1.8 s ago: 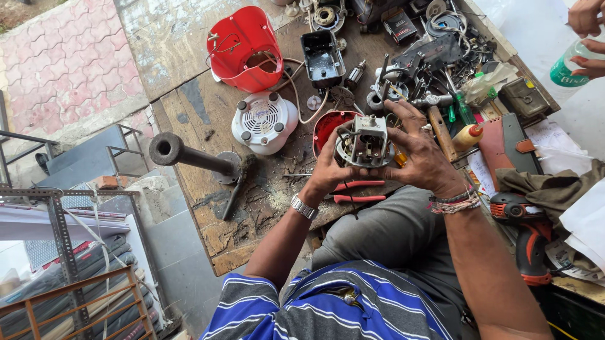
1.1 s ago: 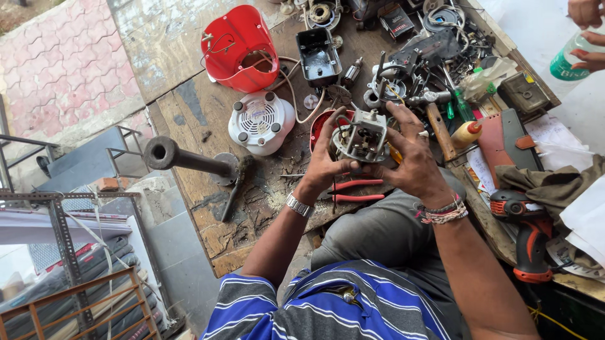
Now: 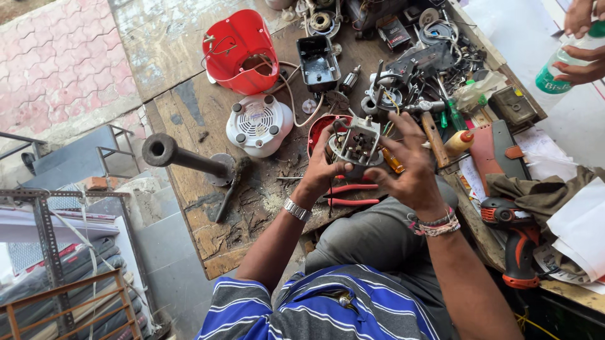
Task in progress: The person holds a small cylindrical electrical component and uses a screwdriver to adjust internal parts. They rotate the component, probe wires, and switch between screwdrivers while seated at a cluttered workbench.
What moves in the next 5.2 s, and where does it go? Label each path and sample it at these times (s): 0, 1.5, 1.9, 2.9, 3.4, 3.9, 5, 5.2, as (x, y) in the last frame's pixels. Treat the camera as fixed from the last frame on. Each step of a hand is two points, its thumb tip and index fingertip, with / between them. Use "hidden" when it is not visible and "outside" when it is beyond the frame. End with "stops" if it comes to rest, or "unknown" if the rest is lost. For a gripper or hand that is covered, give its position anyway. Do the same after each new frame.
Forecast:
metal electric motor assembly: (357, 144) (357, 141) (372, 136) (374, 139) (377, 140) (373, 143) (348, 124) (347, 122)
left hand: (350, 168)/(344, 123) (366, 171)/(343, 119) (358, 175)/(346, 115) (374, 182)/(359, 120) (368, 182)/(357, 121) (369, 176)/(361, 122) (327, 130)/(342, 113) (324, 124)/(341, 112)
right hand: (366, 173)/(378, 135) (354, 176)/(381, 142) (375, 167)/(388, 135) (393, 162)/(381, 139) (402, 155)/(381, 143) (396, 160)/(376, 143) (382, 146)/(358, 137) (381, 149)/(359, 137)

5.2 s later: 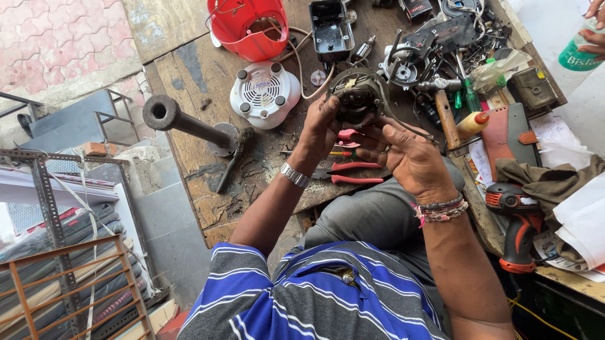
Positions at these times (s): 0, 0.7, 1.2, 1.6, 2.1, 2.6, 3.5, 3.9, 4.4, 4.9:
red-handled pliers: (346, 173) (346, 173) (346, 173) (346, 173) (345, 174) (403, 134) (380, 108) (377, 110) stops
left hand: (333, 99)/(350, 87) (326, 104)/(345, 95) (335, 111)/(346, 100) (332, 107)/(346, 97) (336, 100)/(347, 88) (337, 98)/(349, 93) (341, 99)/(353, 88) (341, 99)/(352, 88) stops
right hand: (390, 127)/(368, 114) (405, 149)/(413, 132) (402, 153)/(409, 136) (369, 181)/(368, 172) (357, 190)/(358, 179) (459, 162)/(452, 146) (414, 124)/(410, 95) (413, 122)/(405, 89) (414, 130)/(409, 105) (416, 127)/(406, 98)

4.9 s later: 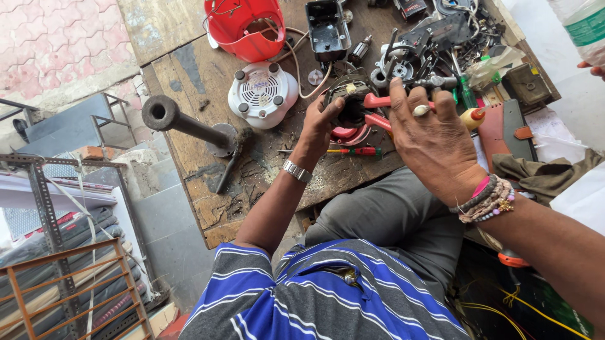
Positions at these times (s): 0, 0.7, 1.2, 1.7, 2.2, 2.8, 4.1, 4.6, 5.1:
metal electric motor assembly: (349, 102) (353, 100) (352, 98) (353, 98) (335, 98) (331, 110) (333, 106) (337, 101) (343, 94)
red-handled pliers: (376, 110) (380, 112) (378, 110) (375, 112) (361, 118) (481, 305) outside (463, 219) (334, 165)
left hand: (339, 101)/(348, 91) (342, 102)/(349, 92) (340, 98)/(349, 90) (343, 97)/(349, 88) (323, 105)/(334, 93) (313, 105)/(326, 94) (313, 101)/(328, 93) (315, 97)/(330, 89) (322, 88)/(338, 77)
right hand: (413, 124)/(402, 95) (413, 133)/(409, 100) (413, 136)/(416, 111) (404, 134)/(406, 103) (374, 141)/(388, 117) (430, 266)/(433, 257) (519, 312)/(548, 290) (434, 230)/(436, 222) (354, 171)/(342, 164)

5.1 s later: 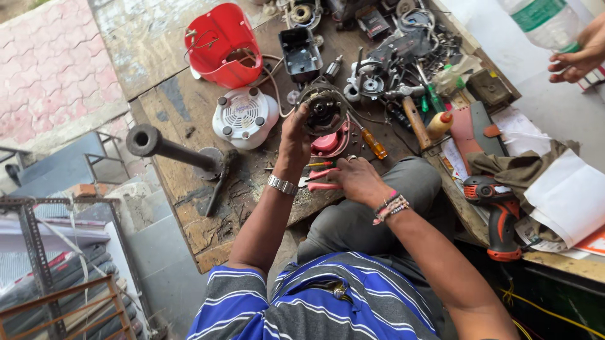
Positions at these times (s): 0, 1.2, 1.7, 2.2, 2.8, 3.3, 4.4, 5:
metal electric motor assembly: (322, 110) (331, 107) stops
red, green and yellow screwdriver: (320, 164) (378, 176) (385, 162) (368, 150) stops
left hand: (301, 107)/(316, 96) (316, 108)/(328, 99) (319, 105)/(331, 96) (319, 107)/(329, 97) (318, 108)/(327, 99) (318, 106)/(329, 100) (320, 106)/(327, 98) (315, 105)/(326, 93)
right hand: (342, 183)/(330, 178) (402, 190)/(405, 175) (412, 187)/(433, 180) (385, 170)/(397, 164) (380, 168)/(401, 167) (388, 169)/(399, 155) (380, 167)/(394, 154) (385, 168)/(391, 150)

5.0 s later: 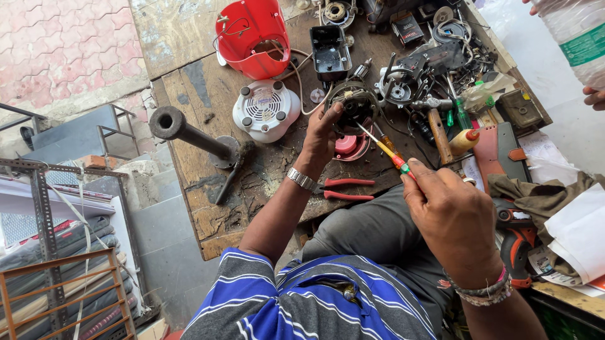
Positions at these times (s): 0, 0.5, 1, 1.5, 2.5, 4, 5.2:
red, green and yellow screwdriver: (394, 158) (395, 157) (397, 158) (391, 159) (404, 158) (416, 153) (401, 150)
left hand: (337, 106)/(349, 95) (339, 106)/(349, 97) (340, 107)/(350, 99) (342, 110)/(349, 94) (343, 106)/(352, 93) (346, 103)/(356, 97) (350, 106)/(359, 104)
right hand: (404, 179)/(413, 162) (404, 178)/(413, 161) (406, 179)/(415, 160) (398, 183)/(409, 165) (413, 177)/(422, 162) (424, 171)/(434, 156) (410, 169)/(419, 153)

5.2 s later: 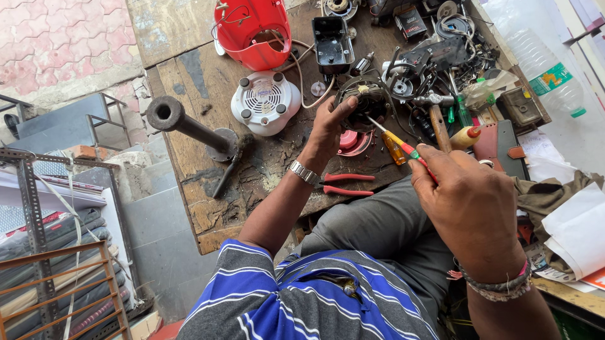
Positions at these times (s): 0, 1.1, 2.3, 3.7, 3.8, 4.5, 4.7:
metal electric motor assembly: (362, 102) (361, 104) (346, 93) (367, 125) (367, 124) (384, 129) (387, 126)
red, green and yellow screwdriver: (404, 146) (402, 144) (360, 183) hidden hidden (297, 159) (297, 159)
left hand: (350, 101)/(359, 98) (352, 103)/(358, 100) (327, 94)/(339, 80) (340, 129)/(341, 124) (341, 129)/(340, 124) (361, 144)/(360, 134) (356, 143)/(354, 135)
right hand: (412, 165)/(421, 150) (410, 164)/(419, 149) (381, 198)/(384, 184) (375, 148)/(377, 128) (376, 150)/(381, 127) (409, 136)/(378, 125) (412, 136)/(381, 120)

